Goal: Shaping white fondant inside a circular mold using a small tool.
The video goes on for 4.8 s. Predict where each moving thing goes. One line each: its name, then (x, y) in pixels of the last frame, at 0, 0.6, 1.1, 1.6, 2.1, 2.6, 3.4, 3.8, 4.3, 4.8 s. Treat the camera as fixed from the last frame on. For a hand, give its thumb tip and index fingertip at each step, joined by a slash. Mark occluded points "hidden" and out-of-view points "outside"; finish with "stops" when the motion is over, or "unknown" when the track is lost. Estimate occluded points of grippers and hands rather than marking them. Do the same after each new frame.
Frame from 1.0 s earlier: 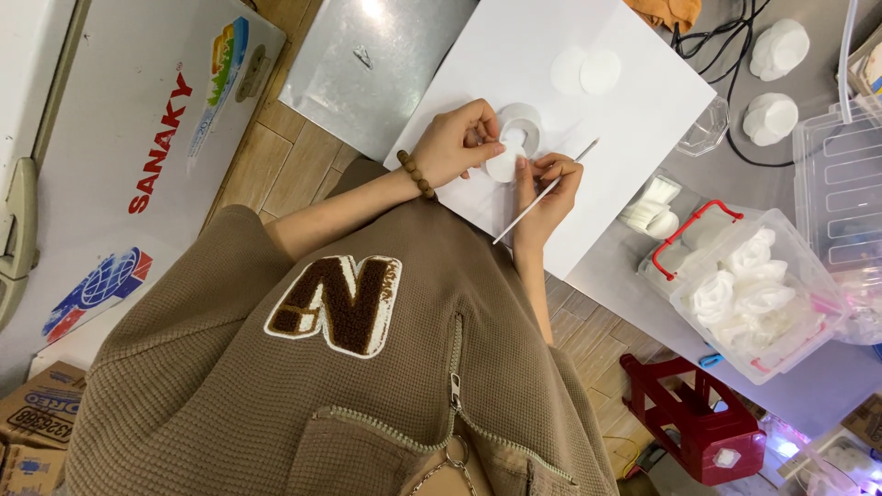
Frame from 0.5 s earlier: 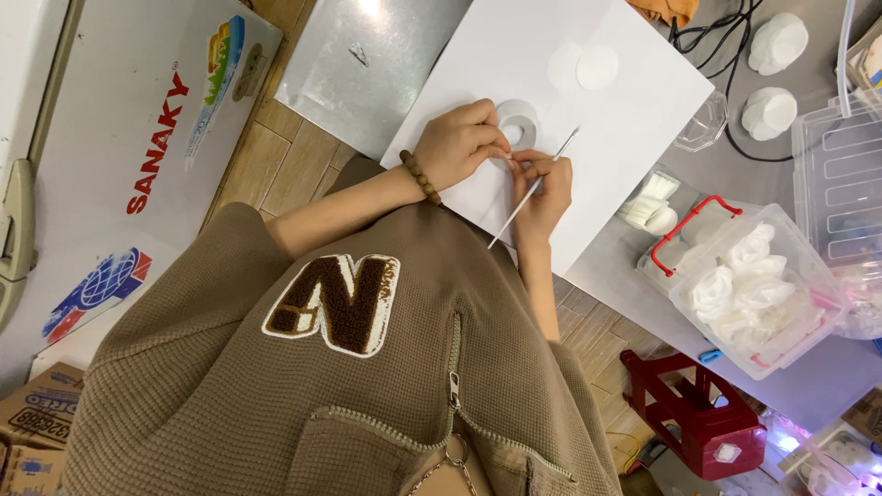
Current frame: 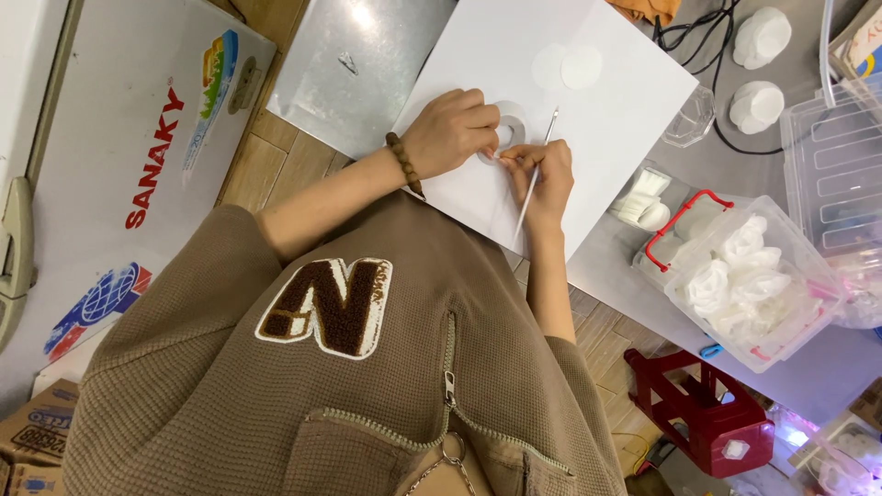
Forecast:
thin white sculpting tool: (536, 172) (720, 162) (707, 191) (564, 213) (566, 216) (543, 206) (606, 190) (594, 99) (602, 111) (537, 160)
white circular mold: (507, 128) (507, 128) (507, 128) (507, 128) (507, 128) (507, 128) (488, 129) (480, 128) (478, 122) (488, 119)
thin white fondant disc: (582, 66) (582, 66) (582, 66) (582, 66) (582, 66) (582, 66) (582, 66) (576, 74) (566, 99) (499, 146)
left hand: (493, 144)/(485, 144) (487, 164)/(479, 162) (489, 161)/(477, 159) (495, 166)/(487, 161) (495, 165)/(487, 159) (492, 168)/(485, 159) (477, 144)/(473, 141) (472, 136)/(462, 132) (463, 113)/(457, 109) (491, 140)/(473, 133)
right hand: (504, 157)/(526, 168) (717, 139)/(703, 144) (694, 154)/(698, 173) (538, 178)/(543, 185) (540, 179)/(546, 186) (505, 172)/(514, 176) (614, 143)/(611, 130) (563, 90)/(595, 84) (564, 114)/(598, 106) (498, 165)/(538, 148)

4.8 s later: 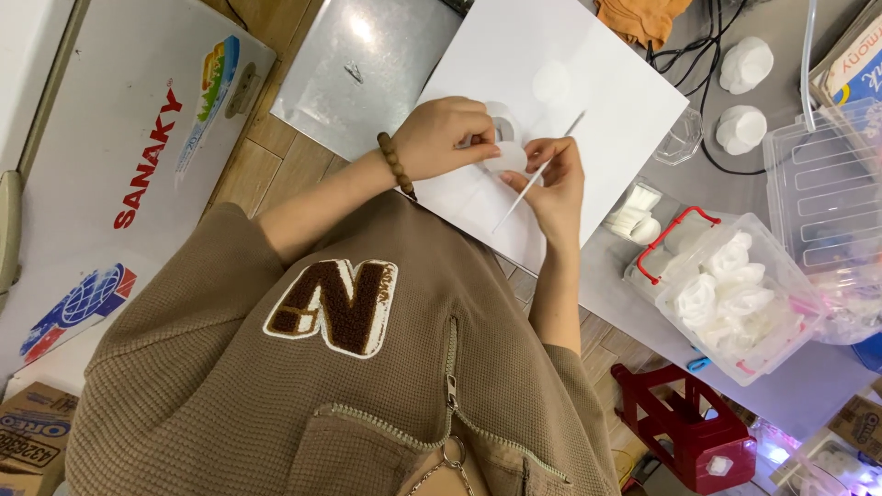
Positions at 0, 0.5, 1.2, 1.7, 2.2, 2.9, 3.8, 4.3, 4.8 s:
thin white sculpting tool: (539, 172) (524, 180) (518, 180) (517, 176) (526, 168) (514, 170) (685, 175) (549, 223) (544, 223)
thin white fondant disc: (506, 158) (482, 156) (477, 158) (476, 158) (477, 162) (480, 161) (491, 167) (496, 159) (499, 158)
left hand: (496, 152)/(478, 145) (474, 146)/(457, 149) (471, 149)/(455, 152) (470, 149)/(454, 154) (480, 159)/(471, 149) (482, 158)/(471, 152) (484, 171)/(472, 169) (491, 166)/(482, 161) (493, 165)/(482, 162)
right hand: (501, 177)/(540, 161) (500, 157)/(524, 173) (496, 156)/(520, 170) (496, 149)/(520, 167) (492, 151)/(516, 164) (487, 161)/(497, 161) (684, 159)/(674, 158) (535, 185)/(542, 184) (521, 186)/(523, 188)

